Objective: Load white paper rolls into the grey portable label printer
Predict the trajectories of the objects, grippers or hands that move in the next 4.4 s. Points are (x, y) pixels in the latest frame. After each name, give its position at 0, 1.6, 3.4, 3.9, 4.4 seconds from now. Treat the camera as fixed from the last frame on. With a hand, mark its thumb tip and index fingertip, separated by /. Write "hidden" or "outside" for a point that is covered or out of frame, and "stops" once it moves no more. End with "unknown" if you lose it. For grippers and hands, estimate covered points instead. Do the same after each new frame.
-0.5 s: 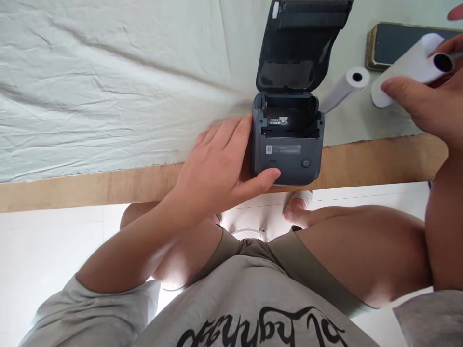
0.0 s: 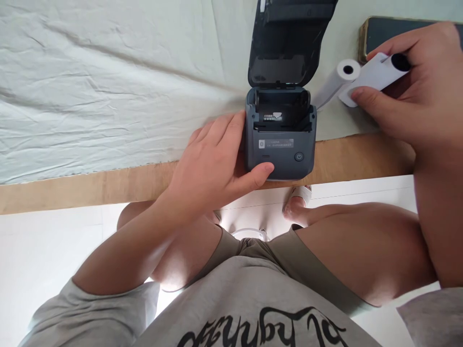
white paper roll with wide core: (375, 78) (307, 83) (281, 127) hidden hidden
left hand: (265, 162)/(252, 119) (274, 161)/(258, 119) (267, 169)/(275, 136) (265, 171)/(277, 115) (263, 169)/(273, 114)
right hand: (347, 97)/(360, 57) (284, 97)/(282, 62) (307, 65)/(305, 88) (288, 114)/(283, 112) (287, 105)/(326, 125)

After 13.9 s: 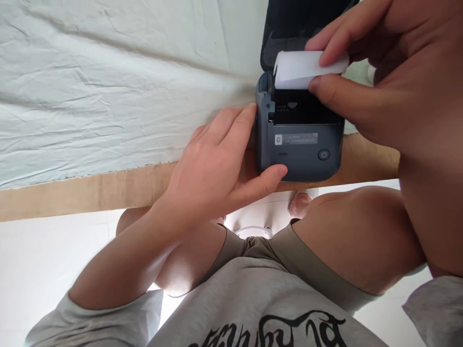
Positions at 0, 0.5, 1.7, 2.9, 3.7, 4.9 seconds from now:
grey portable label printer: (300, 130) (299, 130) (303, 123) (297, 120) (289, 119) (293, 126)
white paper roll with narrow core: (310, 68) (297, 104) hidden hidden hidden (294, 102)
left hand: (276, 165)/(259, 111) (275, 163)/(263, 104) (276, 165)/(289, 141) (281, 182)/(264, 97) (282, 176)/(260, 107) (279, 159)/(247, 98)
right hand: (313, 84)/(302, 72) (318, 88)/(308, 96) unknown

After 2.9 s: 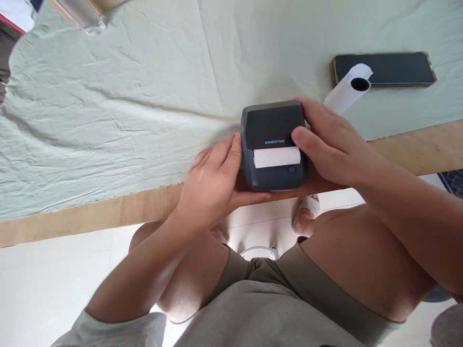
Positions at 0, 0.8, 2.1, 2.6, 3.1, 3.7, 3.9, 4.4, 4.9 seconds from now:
white paper roll with wide core: (349, 91) (349, 91) (349, 91) (349, 91) (349, 91) (341, 93) (311, 107) stops
white paper roll with narrow core: hidden hidden (271, 134) (336, 106) (416, 72) (392, 86) stops
left hand: (270, 194)/(249, 132) (269, 189)/(246, 139) (263, 175)/(238, 132) (260, 170)/(237, 130) (259, 164)/(241, 127) (257, 161)/(238, 128) (258, 163)/(237, 129) stops
right hand: (285, 123)/(278, 128) (273, 121)/(268, 104) (270, 135)/(265, 124) unknown

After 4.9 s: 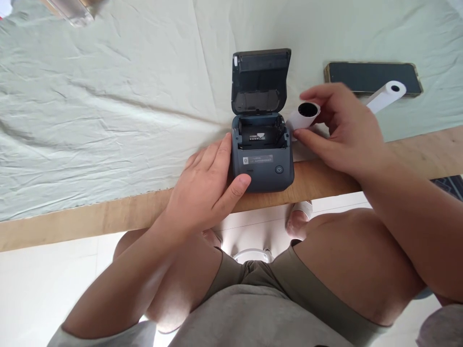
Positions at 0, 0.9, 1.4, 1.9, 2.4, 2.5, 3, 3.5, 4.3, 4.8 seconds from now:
white paper roll with wide core: (303, 116) (264, 116) (255, 133) (258, 143) (263, 145) (263, 145) hidden hidden hidden (266, 140)
left hand: (253, 175)/(230, 134) (256, 181)/(230, 134) (259, 183)/(231, 136) (249, 181)/(254, 154) (250, 182)/(255, 160) (250, 181)/(255, 161) (253, 189)/(251, 142) (253, 194)/(237, 137) (253, 181)/(236, 136) (258, 184)/(234, 137)
right hand: (295, 136)/(294, 102) (269, 117)/(265, 116) (262, 126)/(271, 128) (272, 145)/(272, 151) (290, 112)/(293, 60) (304, 100)/(299, 67) (266, 134)/(256, 113) (292, 134)/(267, 108) (278, 144)/(275, 107) (266, 122)/(277, 122)

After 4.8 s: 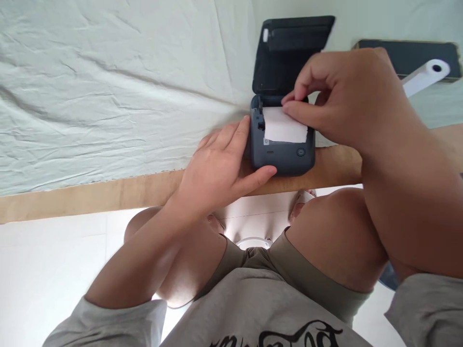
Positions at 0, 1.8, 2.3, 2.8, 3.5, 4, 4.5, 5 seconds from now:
white paper roll with wide core: (284, 121) (346, 99) stops
white paper roll with narrow core: (423, 78) (408, 83) (407, 82) (301, 95) (279, 125) (285, 127) hidden hidden
left hand: (273, 167)/(248, 118) (265, 157)/(250, 119) (267, 156)/(250, 117) (271, 159)/(256, 118) (278, 173)/(270, 124) (276, 181)/(278, 138) (277, 181)/(273, 130) (270, 178)/(269, 122)
right hand: (286, 101)/(299, 101) (378, 100)/(398, 62) (377, 97)/(403, 49) (290, 104)/(300, 91) (285, 119)/(288, 133) (308, 88)/(317, 7) unknown

